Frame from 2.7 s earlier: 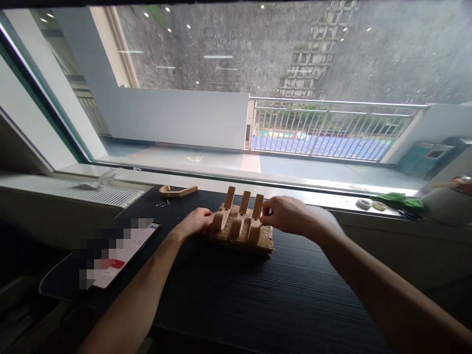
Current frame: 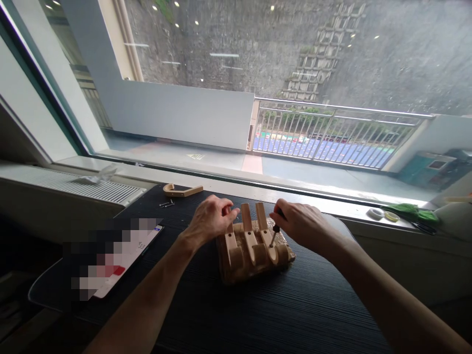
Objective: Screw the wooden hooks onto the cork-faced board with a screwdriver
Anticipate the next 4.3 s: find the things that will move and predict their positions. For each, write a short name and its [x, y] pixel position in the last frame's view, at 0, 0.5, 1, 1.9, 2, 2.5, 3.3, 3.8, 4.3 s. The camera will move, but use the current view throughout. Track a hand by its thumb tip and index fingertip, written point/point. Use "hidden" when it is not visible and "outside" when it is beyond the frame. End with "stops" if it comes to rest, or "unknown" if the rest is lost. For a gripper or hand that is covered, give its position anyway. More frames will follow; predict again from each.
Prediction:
cork-faced board with three wooden hooks: [253, 250] [257, 265] [266, 275] [272, 285] stops
black-handled screwdriver: [277, 224] [278, 230] [284, 235] [289, 240] [293, 237] [293, 242] [288, 239] [289, 240] [285, 239]
left hand: [238, 209]/[234, 206] [251, 233]/[253, 221] [252, 243]/[263, 231] [252, 260]/[261, 246] [251, 261]/[261, 247] stops
right hand: [274, 213]/[280, 218] [273, 221]/[280, 228] [284, 224]/[291, 231] [291, 224]/[298, 233] [293, 230]/[298, 233] [292, 235]/[304, 245] [287, 232]/[293, 238] [287, 229]/[297, 239] [288, 234]/[289, 240]

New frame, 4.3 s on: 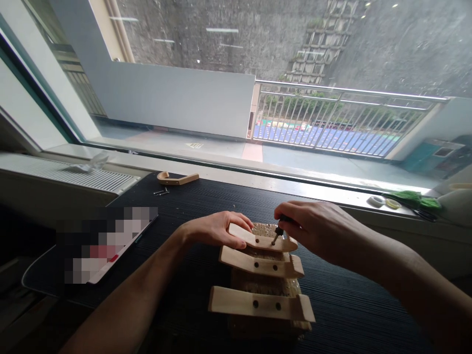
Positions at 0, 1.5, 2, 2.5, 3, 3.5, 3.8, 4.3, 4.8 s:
right hand: [285, 222]/[285, 227] [285, 222]/[290, 231] [289, 222]/[281, 217] [289, 217]/[292, 223] [285, 212]/[292, 225] [287, 221]/[285, 223] [283, 217]/[289, 222] [291, 225]/[288, 229] [287, 212]/[300, 222]

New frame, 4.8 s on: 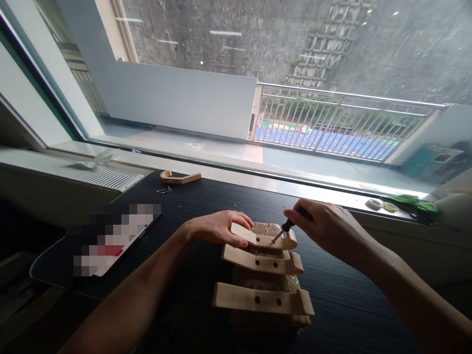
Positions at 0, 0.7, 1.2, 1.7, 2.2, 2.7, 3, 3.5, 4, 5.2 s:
cork-faced board with three wooden hooks: [266, 271] [269, 257] [270, 253] [270, 253] [270, 253] [269, 253] [269, 253] [270, 256] [269, 263] [268, 271]
black-handled screwdriver: [290, 222] [293, 210] [289, 218] [288, 218] [284, 217] [286, 212] [284, 215] [284, 215] [283, 229] hidden
right hand: [288, 211]/[299, 221] [290, 205]/[292, 211] [291, 218]/[285, 215] [290, 225]/[281, 216] [286, 224]/[278, 213] [288, 215]/[281, 206] [287, 220]/[279, 210] [285, 213]/[282, 212] [289, 223]/[299, 233] unknown

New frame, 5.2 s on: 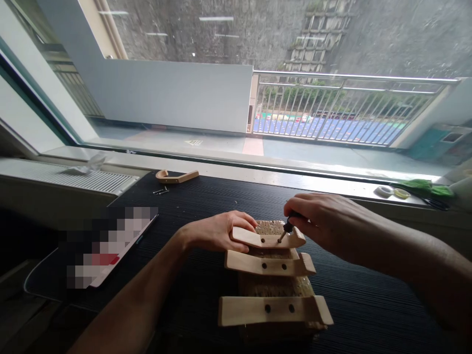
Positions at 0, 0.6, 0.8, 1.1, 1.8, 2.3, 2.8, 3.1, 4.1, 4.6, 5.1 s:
black-handled screwdriver: hidden hidden [294, 221] [299, 224] [297, 227] [293, 231] [304, 223] [291, 230] [294, 225] [292, 229] [300, 222]

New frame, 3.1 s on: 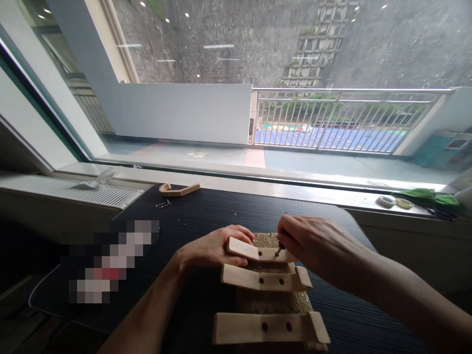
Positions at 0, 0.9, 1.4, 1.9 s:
black-handled screwdriver: [283, 244] [287, 239] [284, 243] [292, 236]
right hand: [285, 235]/[293, 245] [285, 221]/[301, 236] [289, 233]/[301, 248] [289, 235]/[296, 236]

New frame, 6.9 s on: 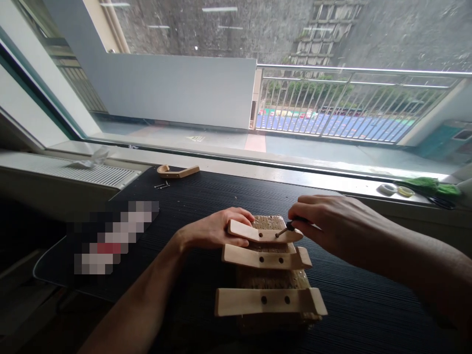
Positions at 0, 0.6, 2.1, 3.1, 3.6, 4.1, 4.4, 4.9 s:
left hand: [249, 248]/[259, 235] [250, 249]/[260, 234] [249, 248]/[259, 235] [248, 248]/[259, 234] [250, 247]/[260, 234] [250, 247]/[261, 233] [251, 246]/[260, 233] [241, 244]/[257, 224]
right hand: [299, 221]/[310, 232] [306, 227]/[309, 228] [285, 212]/[295, 214] [296, 223]/[297, 211] [290, 213]/[305, 226] unknown

